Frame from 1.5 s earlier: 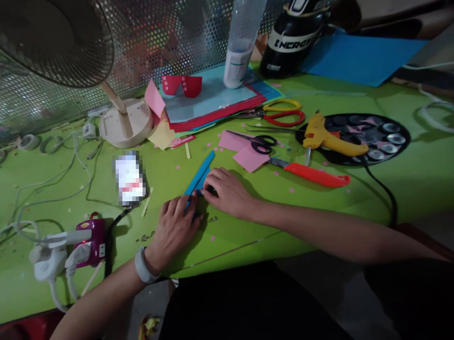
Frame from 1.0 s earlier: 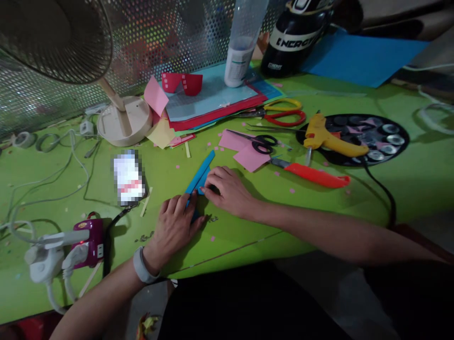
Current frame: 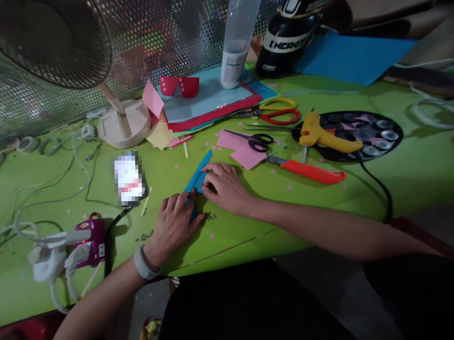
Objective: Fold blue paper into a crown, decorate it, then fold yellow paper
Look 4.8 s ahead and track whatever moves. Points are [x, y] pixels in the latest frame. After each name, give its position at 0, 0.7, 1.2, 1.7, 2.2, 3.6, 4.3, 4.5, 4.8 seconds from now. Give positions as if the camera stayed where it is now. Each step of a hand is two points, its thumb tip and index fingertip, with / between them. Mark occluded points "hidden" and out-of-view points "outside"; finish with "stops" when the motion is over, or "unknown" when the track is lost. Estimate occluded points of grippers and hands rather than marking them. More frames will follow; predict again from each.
right hand: [204, 187]/[207, 190] [199, 187]/[204, 192] [204, 191]/[212, 195] [208, 190]/[215, 191] [208, 190]/[213, 190] [207, 197]/[214, 193] [207, 196]/[213, 193] [212, 196]/[212, 192] [208, 192]/[215, 198]

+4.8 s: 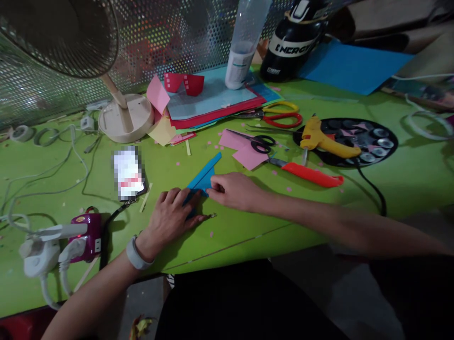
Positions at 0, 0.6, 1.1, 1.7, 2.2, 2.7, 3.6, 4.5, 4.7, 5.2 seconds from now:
left hand: [205, 218]/[199, 194] [204, 217]/[199, 194] [202, 213]/[199, 193] [197, 193]/[189, 186] [194, 194]/[190, 186] [188, 194]/[185, 187] [183, 200]/[193, 191] stops
right hand: [208, 190]/[216, 196] [205, 200]/[220, 208] [203, 194]/[215, 204] [205, 195]/[213, 205] [204, 196]/[215, 204] [202, 197]/[214, 204] [204, 187]/[204, 185] [199, 188]/[196, 184] [200, 185]/[197, 186] [208, 186]/[201, 186]

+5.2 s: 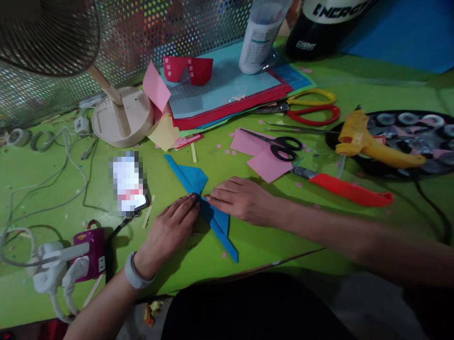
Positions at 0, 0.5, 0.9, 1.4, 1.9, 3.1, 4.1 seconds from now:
left hand: [191, 218]/[202, 205] [205, 218]/[202, 196] [206, 218]/[203, 196] [207, 219]/[204, 196] [206, 219]/[204, 196] [209, 194]/[191, 212] [207, 204]/[189, 212]
right hand: [218, 203]/[209, 200] [219, 204]/[210, 199] [219, 209]/[213, 201] [219, 203]/[213, 198] [220, 200]/[214, 198] [220, 218]/[222, 212] [221, 215]/[223, 212]

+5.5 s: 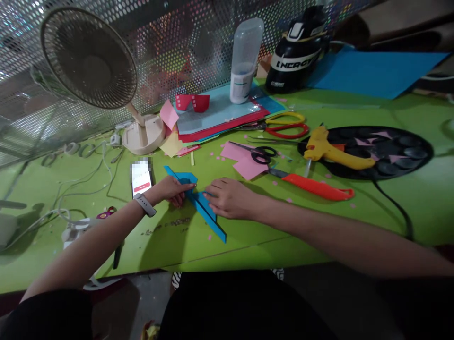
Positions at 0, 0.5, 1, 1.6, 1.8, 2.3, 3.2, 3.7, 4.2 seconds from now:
left hand: [200, 189]/[183, 200] [194, 181]/[183, 198] [180, 177]/[180, 197] [206, 185]/[207, 183] [201, 181]/[203, 179] [206, 211]/[207, 188] [208, 209]/[206, 189] [208, 209]/[209, 190] [207, 208]/[210, 191]
right hand: [209, 205]/[205, 197] [210, 189]/[210, 188] [207, 188]/[206, 187] [206, 181]/[210, 181] [207, 179]/[215, 182] [213, 181]/[216, 180] [211, 185]/[215, 187] [212, 184]/[216, 186] [213, 178]/[217, 182]

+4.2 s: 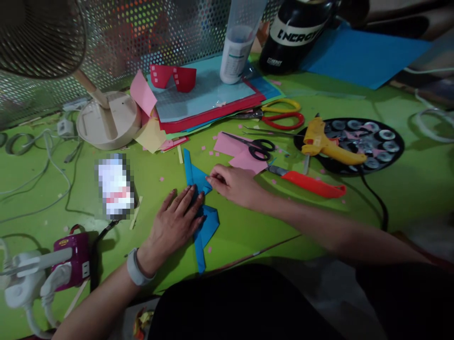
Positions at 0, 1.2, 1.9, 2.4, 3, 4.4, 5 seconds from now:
folded blue paper crown: [199, 206] [199, 209] [200, 209] [199, 210] [194, 212] [208, 182] [189, 207]
left hand: [202, 216]/[204, 196] [202, 216]/[203, 195] [202, 217]/[202, 196] [202, 216]/[202, 196] [195, 221]/[201, 200] [156, 208]/[152, 179] [198, 217]/[196, 189]
right hand: [207, 179]/[211, 183] [203, 194]/[212, 190] [199, 199]/[215, 194] [199, 198]/[215, 192] [204, 183]/[211, 182] [229, 188]/[226, 185] [212, 238]/[204, 229]

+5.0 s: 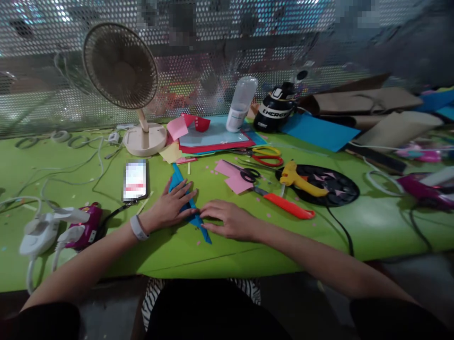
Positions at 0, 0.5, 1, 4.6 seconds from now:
folded blue paper crown: [190, 204] [188, 194] stops
right hand: [204, 227]/[199, 221] [262, 121]/[272, 108] [266, 97]/[306, 73] unknown

